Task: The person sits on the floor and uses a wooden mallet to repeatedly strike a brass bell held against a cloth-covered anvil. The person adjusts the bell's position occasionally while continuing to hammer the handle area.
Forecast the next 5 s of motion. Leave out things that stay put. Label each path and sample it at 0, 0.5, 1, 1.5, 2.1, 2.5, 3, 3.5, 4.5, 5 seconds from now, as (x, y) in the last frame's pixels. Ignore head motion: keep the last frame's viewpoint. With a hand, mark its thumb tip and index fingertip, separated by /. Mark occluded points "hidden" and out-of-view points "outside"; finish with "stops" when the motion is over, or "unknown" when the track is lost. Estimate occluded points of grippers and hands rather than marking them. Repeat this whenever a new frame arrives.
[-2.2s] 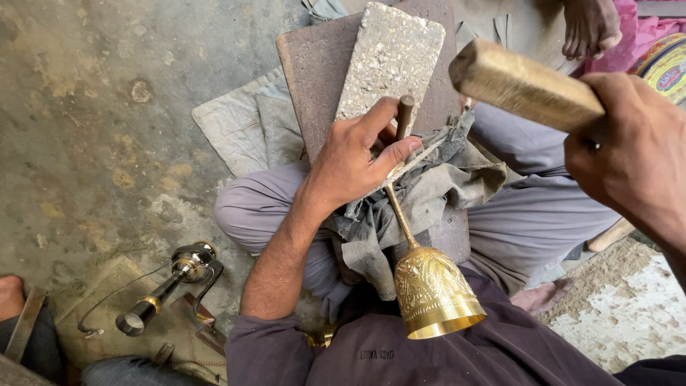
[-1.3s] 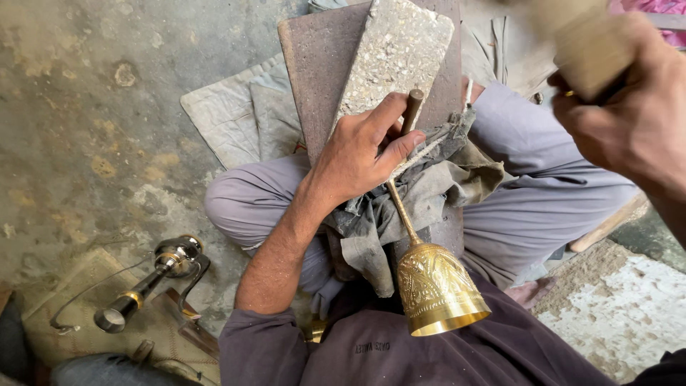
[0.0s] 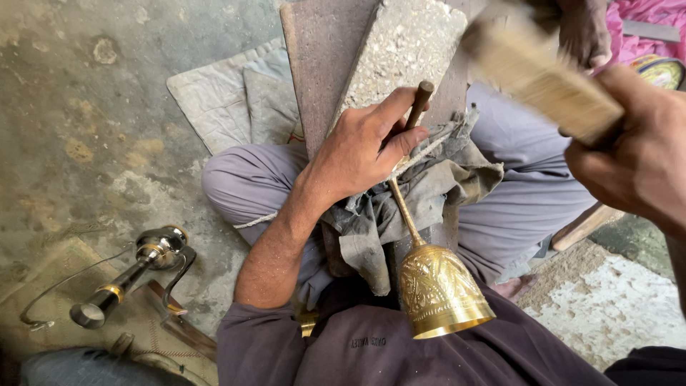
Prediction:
wooden mallet stick: (547, 84) (527, 93) (516, 101) (623, 52) (512, 77) (504, 80) (541, 36) (537, 36) (523, 85) (485, 71)
metal chisel: (419, 104) (383, 114) (393, 131) (388, 121) (386, 121) (386, 125) (391, 113) (396, 111) (378, 109) (387, 123)
left hand: (428, 134)/(423, 105) (404, 126)/(391, 101) (412, 139)/(398, 110) (404, 136)/(391, 109) (404, 133)/(392, 120) (405, 132)/(393, 115) (408, 132)/(396, 107) (412, 132)/(402, 107) (398, 122)/(389, 103) (407, 132)/(394, 110)
right hand: (581, 130)/(583, 88) (540, 168)/(581, 112) (601, 112)/(619, 47) (586, 95)/(594, 38) (590, 86)/(569, 48) (578, 87)/(567, 49) (592, 82)/(585, 35) (617, 83)/(605, 43) (603, 103)/(599, 74) (600, 72)/(581, 14)

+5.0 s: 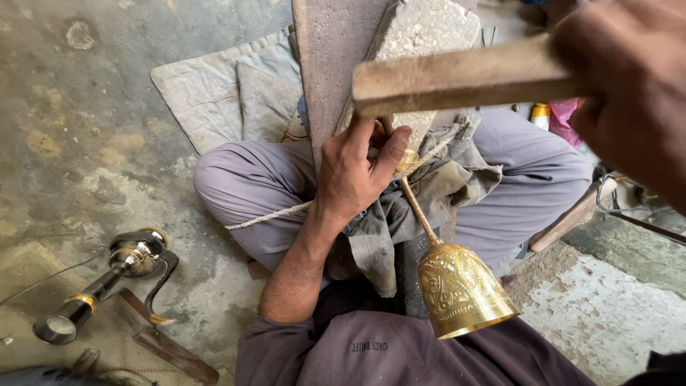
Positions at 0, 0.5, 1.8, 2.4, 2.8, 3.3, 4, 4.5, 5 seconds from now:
wooden mallet stick: (482, 77) (510, 41) (520, 80) (523, 67) (506, 105) (481, 74) (557, 138) hidden hidden
metal chisel: (386, 124) (388, 114) (402, 118) (382, 140) (382, 136) (382, 132) (296, 148) (299, 194) (286, 203)
engraved brass bell: (457, 278) (457, 278) (457, 278) (457, 278) (457, 278) (457, 278) (457, 278) (457, 278) (434, 280)
left hand: (407, 133)/(392, 112) (411, 132)/(391, 124) (418, 133)/(407, 115) (408, 144)/(390, 144) (405, 154)/(393, 143) (403, 141)/(391, 142) (322, 145)/(315, 143) (311, 203)/(301, 188) (303, 209)/(288, 190)
right hand: (588, 83)/(575, 27) (617, 60)/(592, 16) (620, 98)/(598, 64) (610, 75)/(598, 58) (618, 80)/(601, 61) (601, 74)/(583, 49) (548, 185)/(573, 167) (448, 258)/(494, 219) (393, 282)/(474, 239)

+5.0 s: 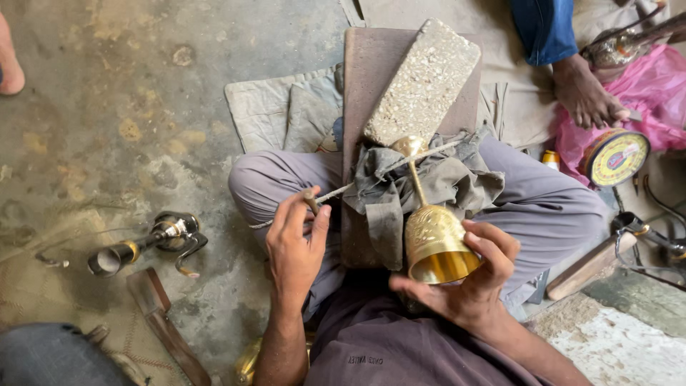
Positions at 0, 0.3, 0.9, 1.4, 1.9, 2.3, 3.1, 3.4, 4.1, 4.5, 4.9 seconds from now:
wooden mallet stick: hidden hidden (538, 214) (493, 129) (502, 143) (508, 120) (475, 108) (494, 101) (502, 174) (518, 114) (498, 62)
metal chisel: (312, 202) (330, 155) (399, 149) (391, 159) hidden hidden (385, 140) (378, 133) (386, 93) (364, 95) (365, 92)
left hand: (326, 209)/(315, 191) (357, 164)/(340, 141) (415, 159)/(404, 138) (412, 160)/(400, 144) (413, 163)/(399, 147) (411, 158)/(397, 146) (405, 148)/(395, 138) (397, 144)/(388, 130) (396, 116)/(389, 90) (382, 112)/(363, 99) (387, 106)/(365, 96)
right hand: (401, 285)/(479, 240) (480, 224)/(493, 206) (560, 271)/(571, 253) (591, 131)/(587, 91) (597, 148)/(578, 112) (608, 143)/(581, 108) (553, 121)/(552, 97) (539, 112)/(530, 90) (481, 199)/(512, 179) (518, 137)/(536, 99) (497, 48)/(499, 25)

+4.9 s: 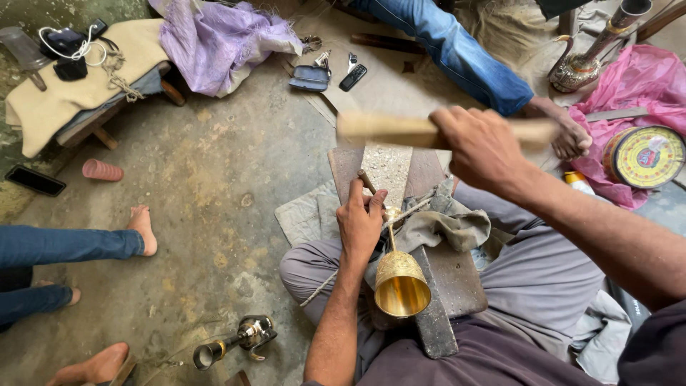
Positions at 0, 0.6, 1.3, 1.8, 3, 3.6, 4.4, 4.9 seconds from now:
wooden mallet stick: (439, 132) (423, 112) (445, 127) (461, 128) (448, 126) (444, 125) (449, 88) (474, 126)
metal chisel: (368, 183) (369, 183) (370, 183) (371, 183) (376, 187) (379, 187) stops
left hand: (387, 188)/(369, 186) (389, 187)/(372, 183) (390, 187)/(372, 181) (390, 191)/(374, 183) (396, 187)/(376, 188) (397, 187)/(382, 187) (403, 188)/(391, 180) (402, 189)/(388, 177)
right hand: (433, 124)/(425, 111) (444, 128)/(430, 110) (434, 121)/(431, 114) (438, 121)/(433, 110) (468, 135)/(455, 107) (470, 139)/(455, 119) (481, 138)/(473, 110) (474, 131)/(465, 115)

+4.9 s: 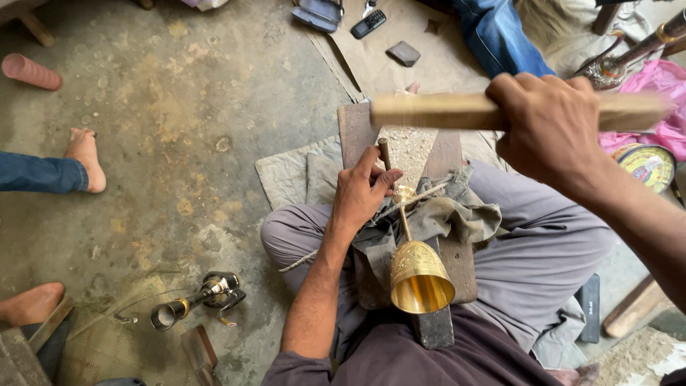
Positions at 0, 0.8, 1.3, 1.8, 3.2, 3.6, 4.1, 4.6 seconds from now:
wooden mallet stick: (504, 112) (509, 122) (513, 117) (493, 134) (476, 222) (464, 248) (534, 215) (519, 132)
metal chisel: (385, 154) (383, 159) (383, 159) (380, 160) (306, 265) (385, 198) (345, 183) (397, 172)
left hand: (408, 164)/(392, 148) (405, 167)/(390, 152) (408, 163)/(391, 151) (405, 162)/(387, 153) (322, 263)/(315, 250) (387, 208)/(380, 197) (367, 194)/(355, 189) (412, 184)/(396, 166)
right hand: (502, 117)/(498, 96) (491, 108)/(491, 100) (499, 112)/(500, 104) (485, 125)/(485, 119) (461, 254)/(488, 233) (447, 268)/(480, 245) (498, 265)/(512, 237) (541, 168)/(552, 132)

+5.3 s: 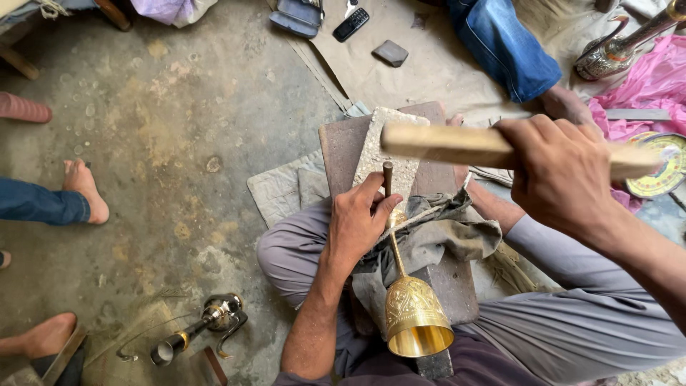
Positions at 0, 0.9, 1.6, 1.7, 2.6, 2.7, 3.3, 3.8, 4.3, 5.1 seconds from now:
wooden mallet stick: (509, 148) (519, 161) (499, 154) (504, 154) (504, 157) (478, 128) (493, 153) (489, 152) (500, 149) hidden
metal chisel: (387, 180) (390, 179) (400, 185) (395, 185) (387, 186) (385, 186) (382, 188) (380, 193) (353, 202) (358, 207)
left hand: (402, 197)/(385, 184) (405, 199)/(390, 181) (408, 206)/(393, 188) (405, 206)/(388, 188) (401, 207)/(382, 193) (401, 207)/(382, 193) (398, 207)/(379, 197) (397, 209)/(378, 200) (371, 212)/(362, 206) (367, 222)/(355, 211)
right hand: (514, 152)/(503, 124) (542, 176)/(541, 156) (528, 178)/(526, 153) (520, 168)/(522, 139) (515, 159)/(507, 137) (514, 160)/(509, 138) (501, 145)/(494, 128) (500, 142)/(497, 129) (507, 207)/(534, 178) (437, 331)/(413, 278)

